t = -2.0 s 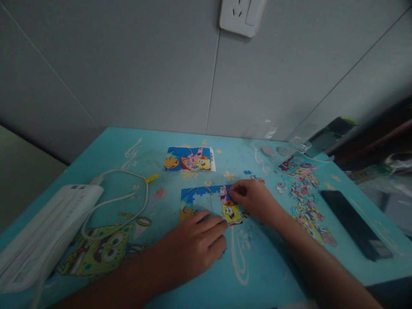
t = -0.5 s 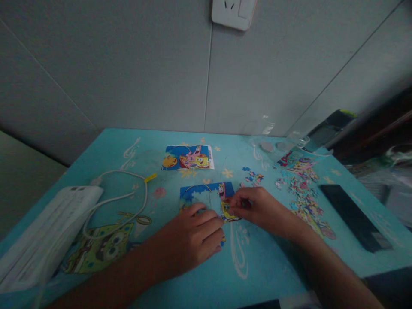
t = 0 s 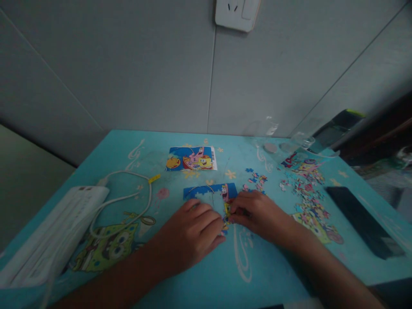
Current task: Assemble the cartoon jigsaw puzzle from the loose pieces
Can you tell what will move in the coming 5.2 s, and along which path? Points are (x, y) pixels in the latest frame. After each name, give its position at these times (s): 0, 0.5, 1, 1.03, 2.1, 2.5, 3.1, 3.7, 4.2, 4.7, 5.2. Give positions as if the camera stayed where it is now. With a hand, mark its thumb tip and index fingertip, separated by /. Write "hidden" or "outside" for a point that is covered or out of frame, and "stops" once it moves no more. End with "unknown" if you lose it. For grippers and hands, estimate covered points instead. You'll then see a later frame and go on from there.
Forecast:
dark multicolored puzzle piece: (229, 215) (220, 220) (227, 205) (227, 203) (245, 188) (240, 193) (267, 172) hidden hidden hidden hidden
yellow and pink puzzle piece: hidden hidden hidden hidden hidden hidden hidden hidden (260, 181) (260, 179) (243, 193)
left hand: (223, 235)/(224, 228) (219, 227)/(219, 226) (216, 217)/(221, 213) (216, 217)/(221, 211) (215, 215)/(219, 211) (217, 213)/(218, 211) (212, 211)/(217, 210) (213, 211)/(219, 210) (209, 210)/(217, 207) (211, 211)/(217, 208) (216, 217)/(218, 209)
right hand: (231, 218)/(234, 217) (223, 225)/(223, 230) (230, 210)/(230, 216) (234, 204)/(233, 210) (248, 192)/(243, 189) (243, 197)/(238, 195) (272, 172)/(269, 171) (265, 178)/(265, 179) (263, 183)/(263, 184) (263, 180)/(264, 181) (250, 192)/(245, 195)

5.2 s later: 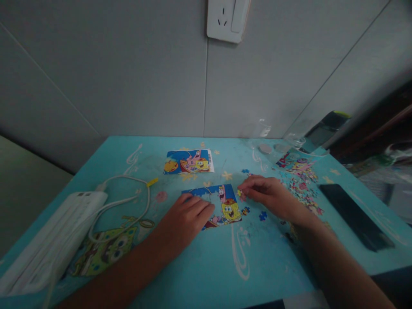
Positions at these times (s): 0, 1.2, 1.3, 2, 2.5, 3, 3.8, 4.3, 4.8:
yellow and pink puzzle piece: (239, 193) (238, 196) (239, 196) (232, 197) (216, 203) (217, 203) stops
right hand: (246, 192)/(241, 195) (242, 194)/(237, 193) (242, 194)/(237, 193) (236, 198)/(234, 196) (224, 204)/(220, 204) (223, 204)/(221, 203) (228, 199)/(223, 202) (226, 202)/(222, 204) (229, 207)/(221, 207)

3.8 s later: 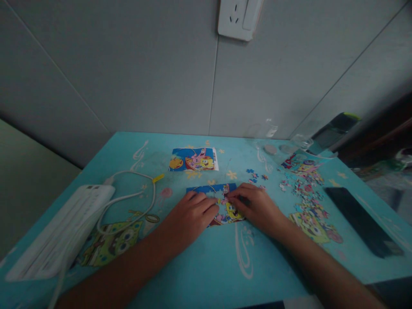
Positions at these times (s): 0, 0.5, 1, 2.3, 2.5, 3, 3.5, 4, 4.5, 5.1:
yellow and pink puzzle piece: (225, 200) (223, 202) (224, 202) (223, 201) (221, 202) (222, 202) (266, 170) (259, 169) (261, 169) hidden
left hand: (220, 218)/(219, 212) (220, 220)/(218, 215) (219, 219)/(219, 215) (218, 219)/(218, 215) (219, 219)/(219, 214) (211, 210)/(221, 209) (200, 209)/(218, 207) (203, 209)/(218, 209) stops
right hand: (232, 198)/(228, 200) (230, 201)/(227, 203) (234, 206)/(226, 206) (233, 201)/(225, 202) (228, 203)/(223, 202) (226, 205)/(226, 206) (269, 171)/(266, 171) (267, 176)/(260, 171) (267, 176)/(262, 173) (248, 191)/(247, 188)

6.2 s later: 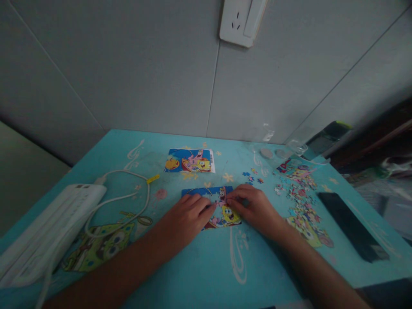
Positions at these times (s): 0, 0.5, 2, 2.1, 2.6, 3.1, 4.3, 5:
pink and blue puzzle piece: (221, 203) (218, 204) (259, 183) (259, 189) (255, 191) (224, 200) (219, 205) (222, 205)
left hand: (211, 218)/(217, 207) (210, 219)/(215, 209) (183, 185)/(183, 179) (183, 185)/(182, 179) (188, 186)/(188, 182) (198, 197)/(200, 197) (207, 214)/(209, 212) (197, 200)/(203, 193)
right hand: (230, 200)/(226, 203) (224, 205)/(221, 206) (261, 185)/(259, 186) (259, 192)/(262, 191) (257, 191)/(259, 191) (231, 201)/(225, 200) (224, 209)/(222, 206) (226, 205)/(223, 206)

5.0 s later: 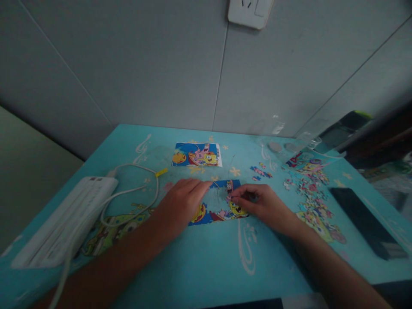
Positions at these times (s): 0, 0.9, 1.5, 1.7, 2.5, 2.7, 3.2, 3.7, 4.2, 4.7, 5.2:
pink and blue puzzle piece: (230, 198) (223, 206) (223, 207) (231, 194) (264, 181) hidden hidden hidden hidden hidden hidden
pink puzzle piece: hidden hidden hidden hidden (256, 190) (256, 190) (248, 192) (248, 189) (239, 192) (225, 202) (227, 200)
left hand: (205, 193)/(211, 186) (209, 203)/(218, 201) (201, 200)/(217, 201) (200, 202)/(216, 201) (192, 184)/(200, 179) (193, 180)/(197, 176) (200, 182)/(201, 177) (209, 199)/(217, 193) (223, 238)/(232, 236) (222, 204)/(223, 206) (222, 205)/(229, 196)
right hand: (234, 198)/(231, 199) (230, 205)/(227, 207) (226, 208)/(225, 207) (236, 198)/(234, 199) (268, 184)/(265, 184) (265, 190)/(262, 188) (251, 195)/(249, 193) (250, 191)/(249, 190) (241, 194)/(236, 193) (228, 207)/(225, 205) (231, 200)/(228, 197)

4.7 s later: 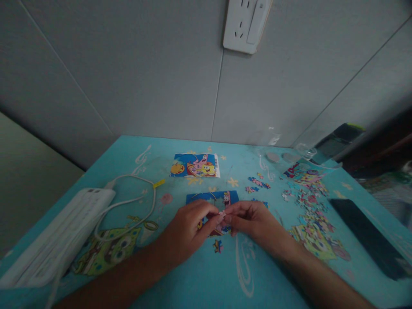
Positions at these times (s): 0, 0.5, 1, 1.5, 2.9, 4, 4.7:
pink puzzle piece: (222, 215) (224, 213) (227, 208) stops
blue, red and yellow puzzle piece: (218, 246) (218, 246) (218, 246) (218, 246) (218, 246) (219, 248) (234, 211)
left hand: (219, 218)/(220, 220) (219, 218)/(226, 209) (218, 224)/(231, 213) (222, 227)/(229, 215) (200, 204)/(206, 200) (208, 216)/(214, 210) (216, 233)/(225, 227)
right hand: (225, 221)/(222, 219) (228, 213)/(225, 210) (240, 200)/(236, 200) (239, 202)/(233, 203) (243, 203)/(234, 199) (226, 251)/(219, 256) (241, 217)/(238, 215)

